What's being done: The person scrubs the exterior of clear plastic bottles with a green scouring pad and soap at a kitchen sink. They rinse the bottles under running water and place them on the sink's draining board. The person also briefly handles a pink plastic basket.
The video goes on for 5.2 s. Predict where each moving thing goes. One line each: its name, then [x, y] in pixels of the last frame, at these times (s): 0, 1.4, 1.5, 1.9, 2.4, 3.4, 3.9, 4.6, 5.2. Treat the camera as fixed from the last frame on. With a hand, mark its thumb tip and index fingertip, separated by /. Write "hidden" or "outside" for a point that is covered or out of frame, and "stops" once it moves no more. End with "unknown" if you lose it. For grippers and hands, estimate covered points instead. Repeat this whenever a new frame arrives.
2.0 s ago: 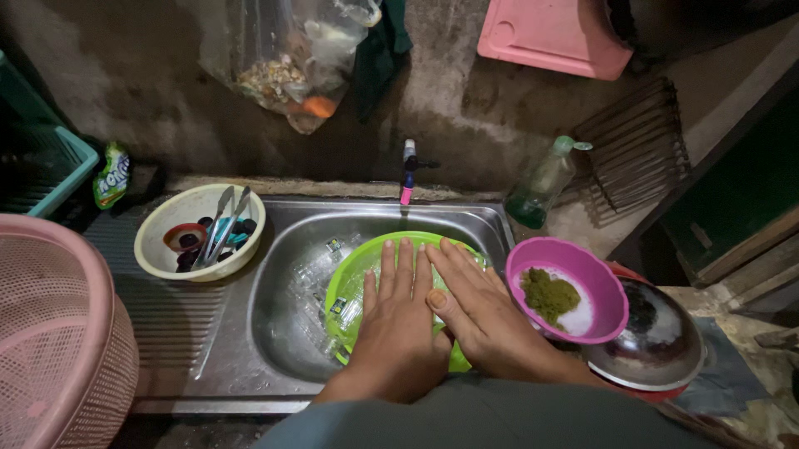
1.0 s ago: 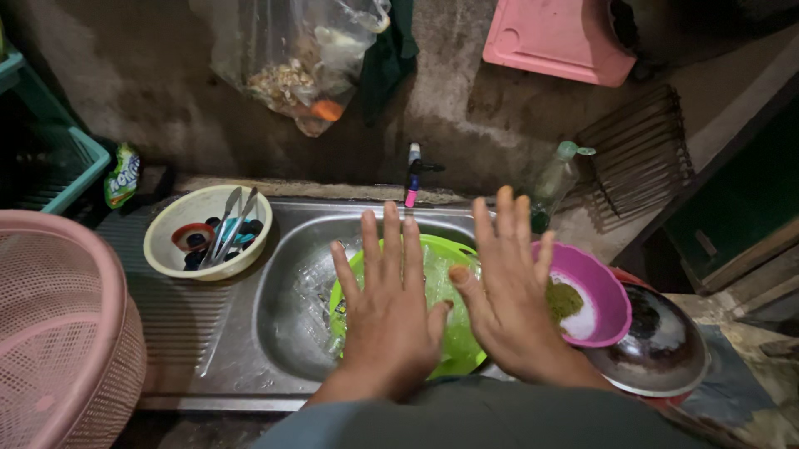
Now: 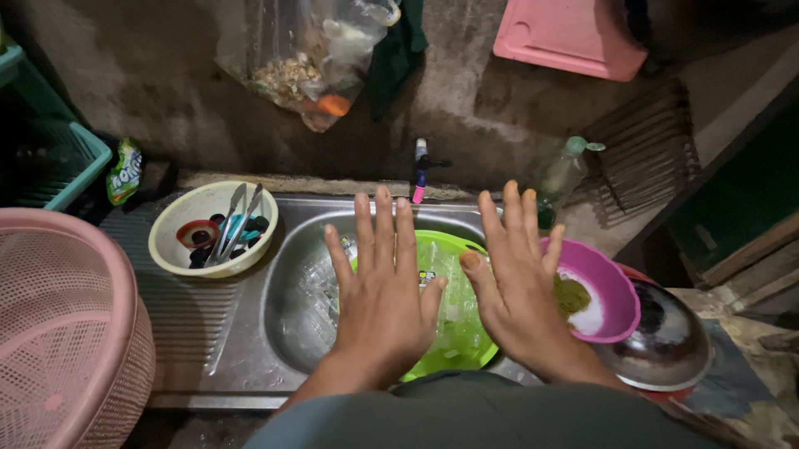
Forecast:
green scouring pad: [569, 297] [569, 297] [569, 297] [569, 297] [569, 297] [569, 297] [569, 297] [542, 294] [543, 192]
clear plastic bottle: hidden hidden hidden hidden hidden hidden hidden [425, 296] [430, 242]
left hand: [442, 279]/[398, 202] [478, 287]/[436, 212] [478, 287]/[436, 212] [489, 280]/[449, 207] [487, 281]/[454, 210] [490, 286]/[459, 215] [461, 296]/[438, 270] [456, 321]/[427, 258] [412, 219]/[415, 229]
right hand: [467, 256]/[487, 197] [488, 260]/[501, 206] [490, 261]/[501, 207] [497, 256]/[505, 203] [493, 253]/[495, 205] [493, 255]/[494, 212] [509, 256]/[512, 234] [540, 318]/[543, 281] [554, 160]/[519, 171]

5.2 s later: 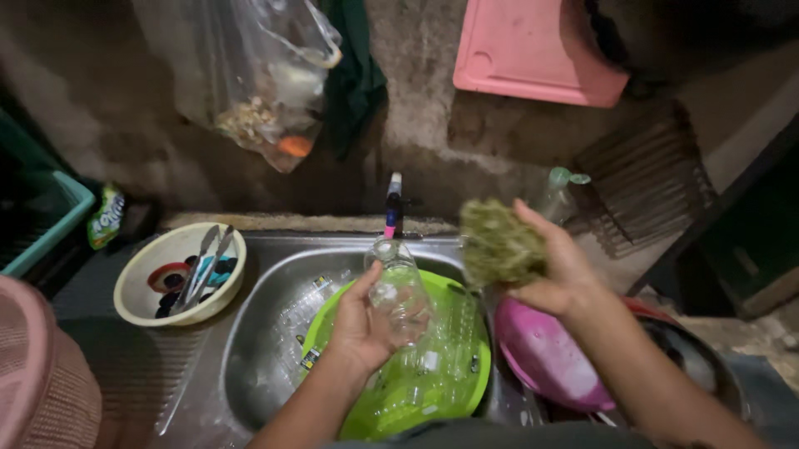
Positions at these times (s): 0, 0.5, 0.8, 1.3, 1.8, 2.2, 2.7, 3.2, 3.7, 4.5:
green scouring pad: [502, 244] [377, 259] [305, 319] [330, 303] [312, 248] [308, 231] [309, 246] [312, 246] [191, 341] [157, 332]
clear plastic bottle: [398, 293] [394, 314] [354, 315] [351, 321] [346, 332] [338, 324] [311, 339] [340, 336] [302, 283] [315, 301]
left hand: [376, 270]/[386, 277] [358, 273]/[381, 282] [330, 266]/[350, 270] [322, 280]/[325, 286] [337, 295]/[337, 280] [307, 284]/[369, 302] [287, 295]/[347, 301] [334, 296]/[350, 278] [277, 245]/[335, 270] [284, 258]/[324, 264]
right hand: [517, 207]/[485, 218] [390, 250]/[393, 245] [337, 319]/[349, 281] [365, 283]/[370, 289] [341, 232]/[348, 228] [350, 225]/[345, 229] [355, 233]/[345, 237] [348, 232]/[341, 245] [252, 350]/[259, 302] [249, 356]/[224, 310]

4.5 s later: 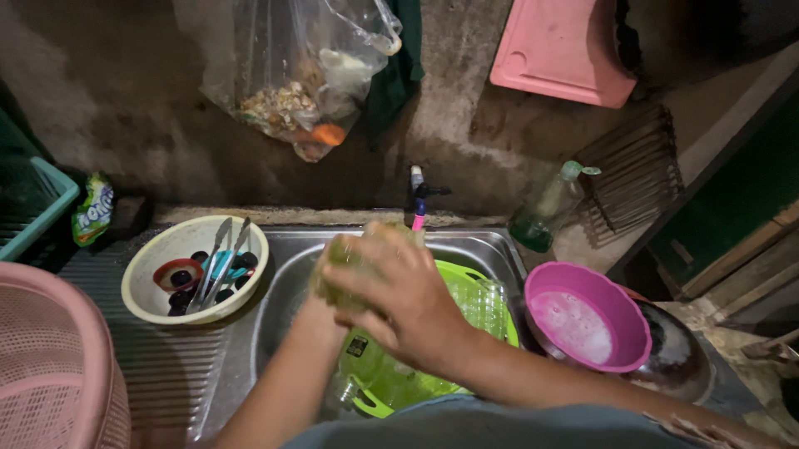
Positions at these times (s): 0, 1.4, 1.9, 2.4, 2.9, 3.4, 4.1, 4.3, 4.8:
green scouring pad: [352, 268] [401, 241] [436, 201] [450, 182] [452, 192] [403, 253] [383, 276] [401, 281] [427, 266]
clear plastic bottle: [365, 274] [370, 261] [407, 283] [420, 277] [417, 292] [383, 284] [363, 275] [355, 275] [240, 340]
left hand: [336, 233]/[370, 240] [356, 217]/[344, 223] [379, 222]/[432, 251] [437, 269]/[418, 242] [446, 278]/[408, 234] [373, 234]/[389, 247] [356, 236]/[381, 246] [345, 237]/[366, 246] [249, 314]/[220, 354]
right hand: [352, 314]/[337, 268] [385, 244]/[395, 214] [419, 189]/[410, 200] [431, 191]/[431, 186] [434, 204]/[439, 194] [388, 249]/[385, 231] [380, 319]/[363, 288] [406, 315]/[389, 284] [414, 276]/[414, 255]

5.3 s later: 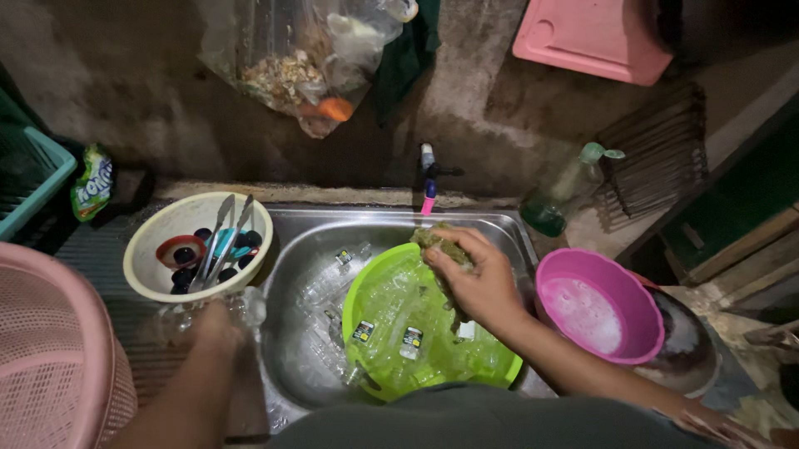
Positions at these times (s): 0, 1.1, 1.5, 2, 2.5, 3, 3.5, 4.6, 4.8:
green scouring pad: [443, 252] [475, 282] [405, 261] [443, 236] [461, 218] [471, 197] [514, 264] [439, 212] [488, 180]
clear plastic bottle: [207, 317] [187, 357] stops
clear plastic bottle: hidden [383, 314] [400, 291] [416, 261] [429, 272] [428, 270] [432, 249] [430, 279] [450, 273]
left hand: [223, 297]/[185, 322] [395, 344]/[354, 294] [385, 252]/[410, 260] [410, 238]/[423, 256] [421, 249]/[432, 265] [424, 257]/[415, 248] [387, 201]/[397, 216] [453, 270]/[425, 206] [458, 282]/[427, 234]
right hand: [430, 256]/[432, 234] [485, 242]/[463, 250] [417, 260]/[413, 240] [428, 239]/[431, 222] [442, 214]/[447, 205] [450, 201]/[454, 194] [504, 228]/[466, 231] [420, 217]/[432, 185] [459, 186]/[459, 182]

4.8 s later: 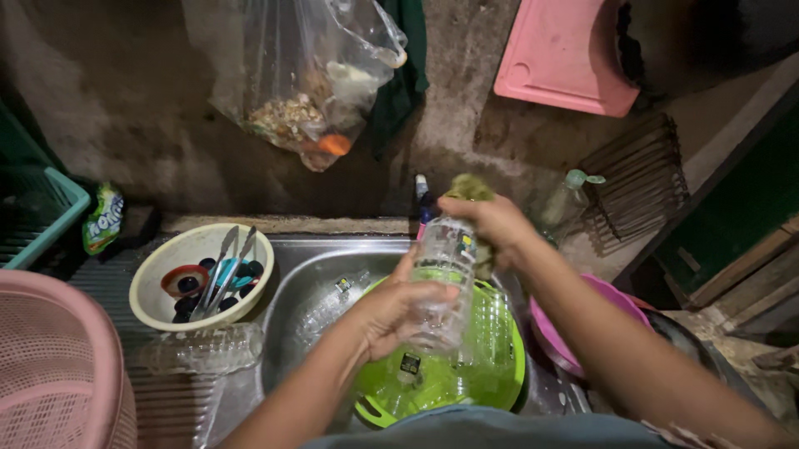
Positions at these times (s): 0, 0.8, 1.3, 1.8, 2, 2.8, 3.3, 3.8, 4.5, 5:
green scouring pad: [471, 200] [473, 198] [466, 211] [443, 247] [392, 254] [431, 280] [433, 273] [438, 264] [488, 260] [495, 260]
clear plastic bottle: [441, 284] [442, 296] [429, 308] [423, 298] [392, 284] [325, 307] [212, 358] [187, 347] [188, 357] [188, 357]
left hand: [447, 290]/[418, 251] [428, 262]/[471, 279] [429, 265]/[466, 277] [422, 249]/[420, 257] [370, 238]/[405, 253] [334, 277]/[339, 283] [225, 330]/[217, 343] [201, 332]/[177, 345] [428, 379]/[391, 336] [414, 365]/[375, 342]
right hand: [445, 205]/[445, 203] [447, 212]/[438, 205] [439, 224]/[434, 228] [445, 206]/[418, 232] [391, 244]/[386, 248] [424, 252]/[419, 241] [423, 238]/[418, 233] [429, 230]/[424, 226] [500, 221]/[480, 227] [505, 231]/[482, 234]

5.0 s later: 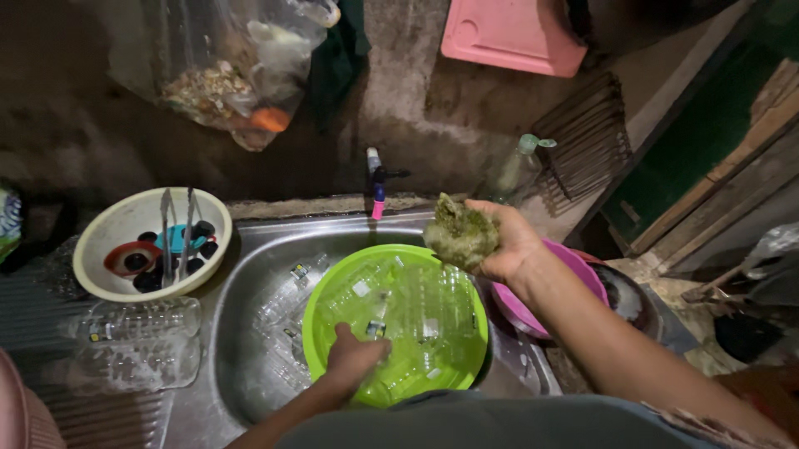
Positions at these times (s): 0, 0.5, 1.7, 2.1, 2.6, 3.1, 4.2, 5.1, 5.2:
green scouring pad: [461, 233] [438, 248] [342, 285] [389, 207] [377, 187] [385, 191] [379, 226] [365, 283] [365, 286]
clear plastic bottle: [368, 349] [370, 311] [333, 283] [379, 270] [399, 282] [395, 294] [381, 283] [340, 256] [343, 253]
left hand: [387, 346]/[345, 327] [337, 282]/[334, 278] [305, 209]/[317, 223] [346, 202]/[330, 215] [378, 223]/[381, 228] [431, 290]/[374, 267] [352, 223]/[380, 243] [311, 225]/[338, 227] [314, 224]/[344, 226]
right hand: [468, 203]/[446, 208] [441, 219]/[424, 224] [329, 292]/[320, 255] [377, 210]/[369, 197] [371, 194]/[362, 181] [370, 215]/[368, 204] [388, 210]/[366, 209] [374, 337]/[357, 316] [378, 331]/[361, 307]

